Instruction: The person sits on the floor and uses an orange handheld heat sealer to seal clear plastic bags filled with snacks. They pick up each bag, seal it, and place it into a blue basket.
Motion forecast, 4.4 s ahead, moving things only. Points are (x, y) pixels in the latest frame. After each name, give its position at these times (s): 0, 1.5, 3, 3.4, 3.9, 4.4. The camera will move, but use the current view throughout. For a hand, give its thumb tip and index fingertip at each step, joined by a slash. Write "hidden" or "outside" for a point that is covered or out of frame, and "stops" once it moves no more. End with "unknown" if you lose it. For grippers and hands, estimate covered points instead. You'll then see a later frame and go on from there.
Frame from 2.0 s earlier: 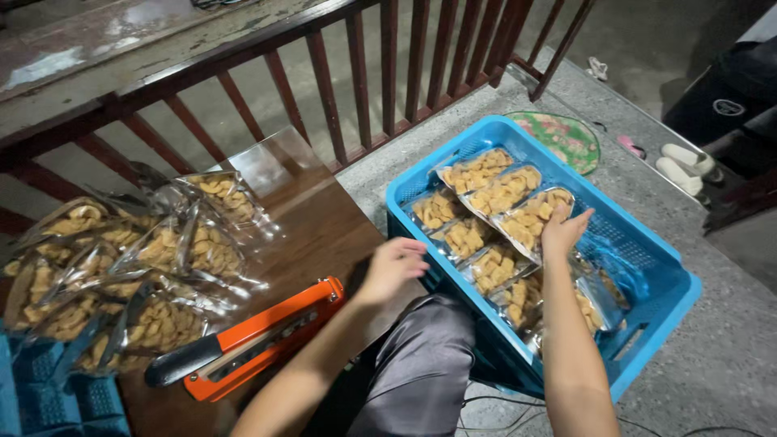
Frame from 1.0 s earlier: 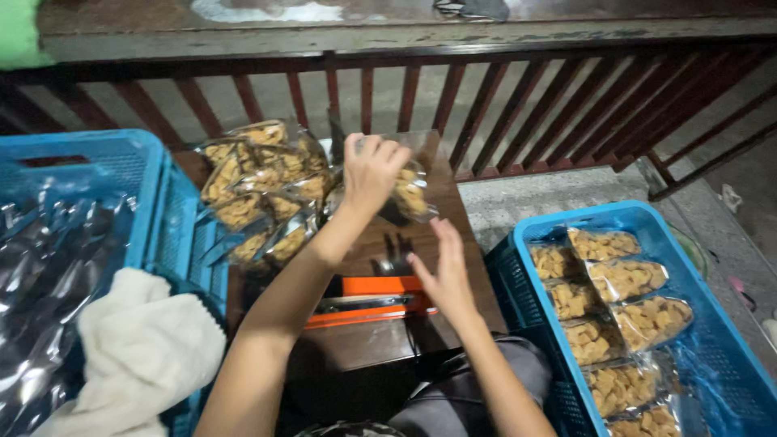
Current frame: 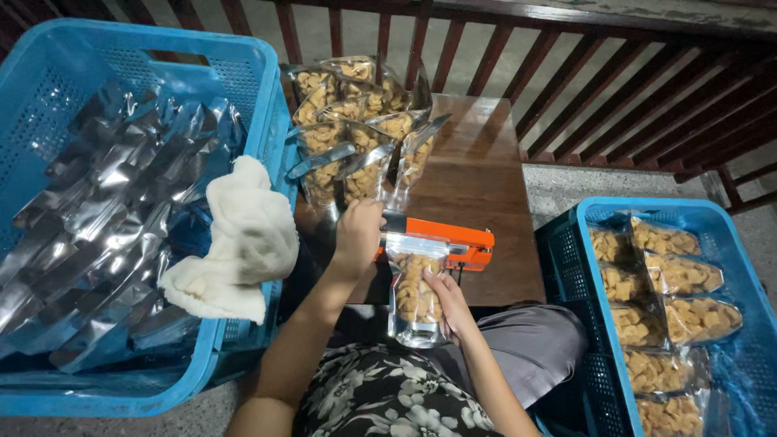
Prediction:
clear bag of snacks: (418, 290) (415, 289) (415, 289) (419, 293) (460, 313) (537, 294)
left hand: (379, 216)/(381, 214) (370, 216)/(375, 215) (366, 217)/(377, 212) (373, 216)/(380, 205) (440, 248)/(435, 222) (484, 271)/(496, 251)
right hand: (430, 274)/(423, 281) (426, 270)/(421, 276) (424, 275)/(421, 280) (433, 282)/(420, 283) (478, 307)/(470, 290) (636, 347)/(587, 313)

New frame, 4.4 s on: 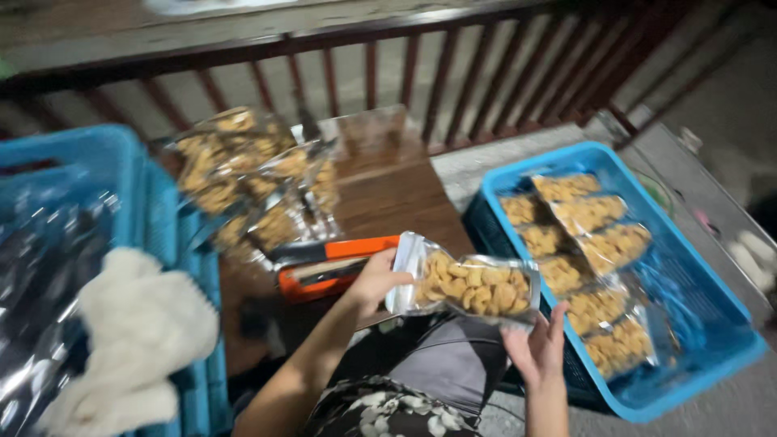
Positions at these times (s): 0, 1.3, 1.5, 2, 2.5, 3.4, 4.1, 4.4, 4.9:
orange heat sealer: (340, 266) (340, 266) (340, 266) (340, 266) (340, 266) (362, 272) (369, 273) stops
clear bag of snacks: (469, 285) (645, 290) (655, 299) stops
clear bag of snacks: (322, 188) (322, 188) (322, 188) (304, 175) (367, 191) (369, 323) stops
left hand: (413, 281)/(420, 259) (551, 305)/(559, 295) (523, 273)/(529, 258) (339, 181)/(330, 168) (324, 177)/(331, 158) (307, 302)/(299, 267) (311, 303)/(298, 274) stops
right hand: (561, 304)/(516, 288) (639, 289)/(648, 290) (584, 260)/(588, 254) (368, 206)/(365, 195) (362, 216)/(386, 169) (366, 322)/(368, 307) (369, 315)/(373, 297) stops

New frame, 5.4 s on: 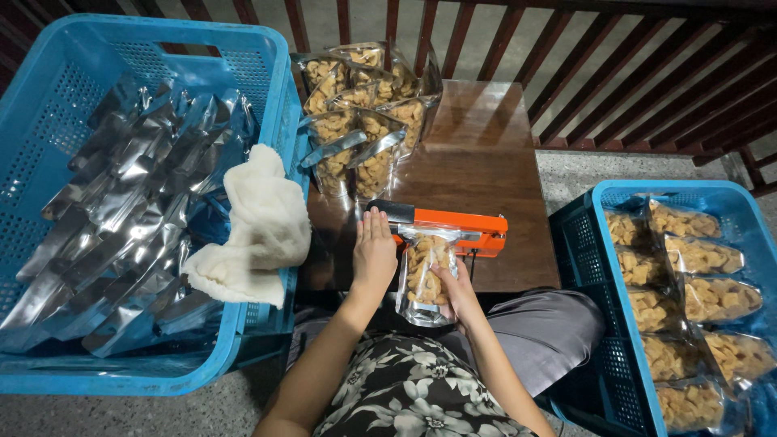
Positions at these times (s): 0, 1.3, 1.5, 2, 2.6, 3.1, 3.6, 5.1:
clear bag of snacks: (427, 274) (437, 274) (460, 283) (556, 305) (753, 381) (737, 400) outside outside
clear bag of snacks: (375, 170) (375, 170) (375, 170) (375, 170) (375, 170) (375, 170) (375, 170) (423, 288)
left hand: (382, 240)/(380, 212) (391, 237)/(391, 201) (422, 248)/(413, 215) (535, 316)/(536, 288) (663, 371)/(682, 349) (696, 401)/(706, 385) (614, 268)/(621, 256) (404, 206)/(404, 191)
right hand: (436, 266)/(441, 255) (448, 270)/(446, 260) (472, 283)/(469, 268) (553, 319)/(568, 298) (733, 403)/(770, 365) (740, 398)/(729, 366) (624, 268)/(628, 253) (434, 276)/(423, 269)

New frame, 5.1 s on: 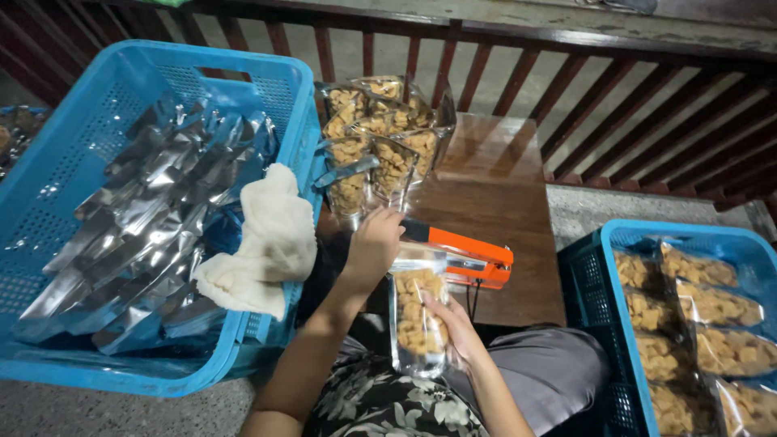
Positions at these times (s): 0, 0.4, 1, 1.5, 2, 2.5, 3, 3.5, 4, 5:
clear bag of snacks: (419, 311) (432, 298) (435, 300) (437, 300) (437, 301) (436, 301) (438, 302) (451, 306) (564, 318) (650, 284)
left hand: (402, 228)/(403, 214) (399, 231)/(402, 225) (387, 225)/(389, 231) (389, 226)/(393, 230) (389, 228)/(394, 230) (388, 228)/(394, 229) (390, 230)/(397, 228) (414, 246)/(413, 214) (565, 374)/(561, 306) (609, 301)/(640, 296)
right hand: (428, 298)/(418, 290) (443, 283)/(425, 285) (444, 282)/(430, 282) (447, 283)/(437, 281) (446, 284)/(436, 283) (446, 285)/(436, 283) (448, 285)/(436, 283) (465, 291)/(444, 289) (579, 318)/(611, 296) (664, 287)/(660, 280)

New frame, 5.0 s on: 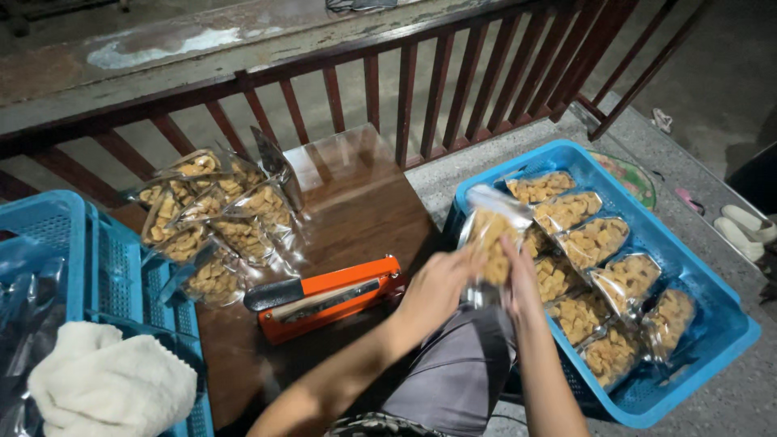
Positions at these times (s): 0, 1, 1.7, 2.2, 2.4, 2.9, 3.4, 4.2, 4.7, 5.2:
clear bag of snacks: (492, 244) (511, 204) stops
clear bag of snacks: (244, 239) (244, 239) (262, 243) (319, 302) (340, 362) (335, 354) (335, 357) (334, 360) (332, 361) (329, 364)
left hand: (462, 280)/(480, 264) (382, 242)/(375, 227) (220, 224)/(223, 210) (257, 276)/(249, 250) (261, 298)/(254, 281) (254, 312)/(253, 294) (257, 314)/(252, 300) stops
right hand: (505, 239)/(503, 232) (426, 242)/(438, 225) (284, 281)/(288, 243) (306, 323)/(321, 270) (329, 354)/(326, 321) (329, 339)/(319, 334) (329, 339)/(325, 325) stops

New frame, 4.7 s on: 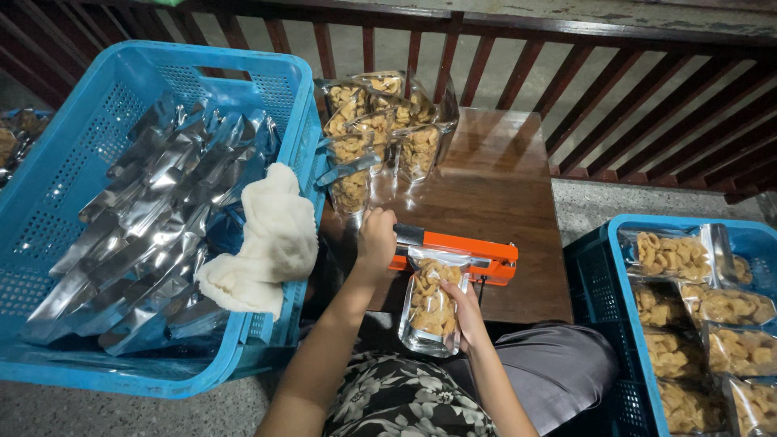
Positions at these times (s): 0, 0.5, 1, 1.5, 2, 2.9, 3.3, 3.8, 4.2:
clear bag of snacks: (433, 302) (434, 303) (435, 300) (462, 314) (573, 301) (705, 289) (711, 290) (699, 302) (699, 302)
left hand: (391, 228)/(393, 222) (391, 229)/(393, 222) (393, 229)/(394, 220) (432, 229)/(432, 213) (532, 374)/(561, 312) (641, 283)/(671, 289) (622, 304)/(659, 292) (381, 174)/(382, 158) (343, 185)/(348, 170)
right hand: (444, 284)/(444, 271) (444, 283)/(441, 270) (446, 282)/(443, 271) (477, 297)/(461, 280) (575, 295)/(584, 277) (673, 306)/(697, 311) (660, 308)/(683, 308) (448, 235)/(458, 202) (426, 246)/(435, 208)

